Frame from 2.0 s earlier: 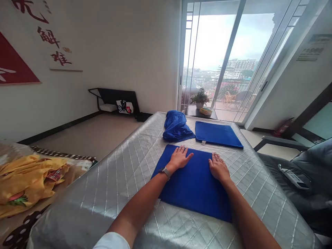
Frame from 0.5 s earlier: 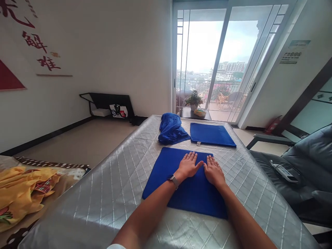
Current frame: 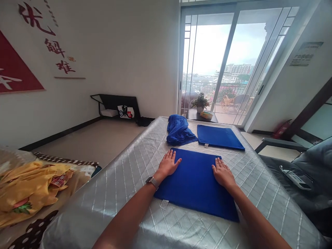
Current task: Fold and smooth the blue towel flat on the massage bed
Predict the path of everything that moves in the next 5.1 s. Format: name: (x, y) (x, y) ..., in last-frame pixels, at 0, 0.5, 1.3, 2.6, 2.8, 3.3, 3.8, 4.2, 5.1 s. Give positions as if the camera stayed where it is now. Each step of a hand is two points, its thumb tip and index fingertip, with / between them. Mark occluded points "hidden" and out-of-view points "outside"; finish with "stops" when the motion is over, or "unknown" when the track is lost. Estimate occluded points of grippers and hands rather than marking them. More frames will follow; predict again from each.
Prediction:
left hand: (181, 159)/(174, 151) (181, 159)/(174, 152) (209, 160)/(203, 154) (206, 167)/(199, 157) (223, 172)/(215, 161) (184, 167)/(178, 158) (181, 167)/(174, 157) (216, 183)/(209, 168) (176, 190)/(173, 173)

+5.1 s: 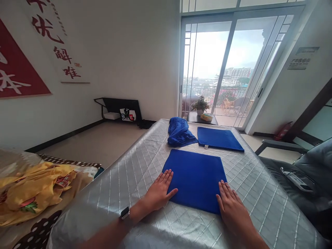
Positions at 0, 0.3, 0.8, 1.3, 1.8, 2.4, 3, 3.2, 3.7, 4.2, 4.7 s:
left hand: (177, 189)/(174, 173) (198, 195)/(194, 177) (190, 197)/(191, 180) unknown
right hand: (217, 196)/(217, 183) (216, 204)/(219, 190) (217, 205)/(219, 190) (218, 205)/(220, 190) (213, 181)/(216, 171) (216, 182)/(216, 172) (214, 175)/(216, 167) (212, 164)/(215, 158) (213, 163)/(215, 157) (213, 163)/(216, 157) (212, 166)/(215, 159)

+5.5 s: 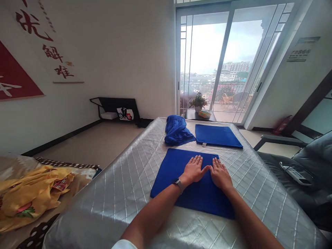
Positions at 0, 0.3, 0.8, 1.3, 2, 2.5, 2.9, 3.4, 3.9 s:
left hand: (207, 167)/(202, 158) (179, 165)/(172, 157) (187, 169)/(181, 159) (200, 192)/(197, 175) (172, 196)/(169, 177) (202, 183)/(199, 169) (185, 173)/(180, 162) (175, 173)/(168, 161) (201, 164)/(194, 156)
right hand: (211, 168)/(213, 160) (210, 167)/(213, 160) (211, 192)/(214, 179) (212, 193)/(215, 180) (211, 183)/(214, 172) (210, 179)/(214, 169) unknown

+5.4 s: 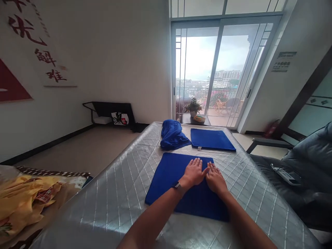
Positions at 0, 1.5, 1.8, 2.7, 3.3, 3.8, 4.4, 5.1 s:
left hand: (206, 168)/(200, 160) (210, 199)/(207, 182) (170, 204)/(173, 186) (173, 208)/(174, 212) (173, 211)/(179, 209) (216, 199)/(216, 187) (164, 193)/(162, 177) (169, 190)/(165, 176)
right hand: (207, 174)/(207, 165) (209, 201)/(210, 187) (208, 202)/(210, 187) (222, 221)/(218, 221) (218, 209)/(217, 214) (211, 195)/(209, 182) (206, 191)/(209, 180) (204, 176)/(209, 167)

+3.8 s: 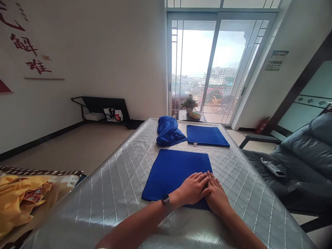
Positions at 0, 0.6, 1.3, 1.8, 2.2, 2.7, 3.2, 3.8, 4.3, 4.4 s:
left hand: (211, 192)/(211, 180) (161, 188)/(159, 173) (166, 185)/(162, 171) (207, 172)/(203, 163) (168, 162)/(162, 155) (167, 162)/(161, 156) (168, 161)/(161, 155) (200, 159)/(196, 154) (167, 156)/(161, 150) (167, 156)/(161, 150)
right hand: (206, 188)/(204, 176) (202, 185)/(205, 174) (200, 170)/(204, 163) (203, 173)/(204, 164) (202, 171)/(204, 163) (200, 161)/(203, 154) stops

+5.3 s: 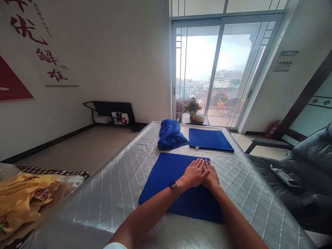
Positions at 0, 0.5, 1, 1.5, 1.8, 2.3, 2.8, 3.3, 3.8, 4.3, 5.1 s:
left hand: (207, 171)/(204, 161) (178, 163)/(173, 156) (167, 161)/(161, 155) (171, 162)/(166, 153) (208, 189)/(206, 173) (175, 178)/(172, 166) (166, 178)/(162, 166) (184, 189)/(181, 173) (186, 202)/(187, 182) (163, 201)/(163, 183) (208, 195)/(204, 178)
right hand: (201, 171)/(203, 162) (199, 168)/(203, 161) (201, 169)/(204, 161) (201, 176)/(205, 168) (204, 179)/(204, 169) (202, 176)/(205, 168) (204, 186)/(205, 175) (204, 206)/(208, 191) (204, 206)/(208, 191) (205, 207)/(208, 192) (205, 189)/(205, 177)

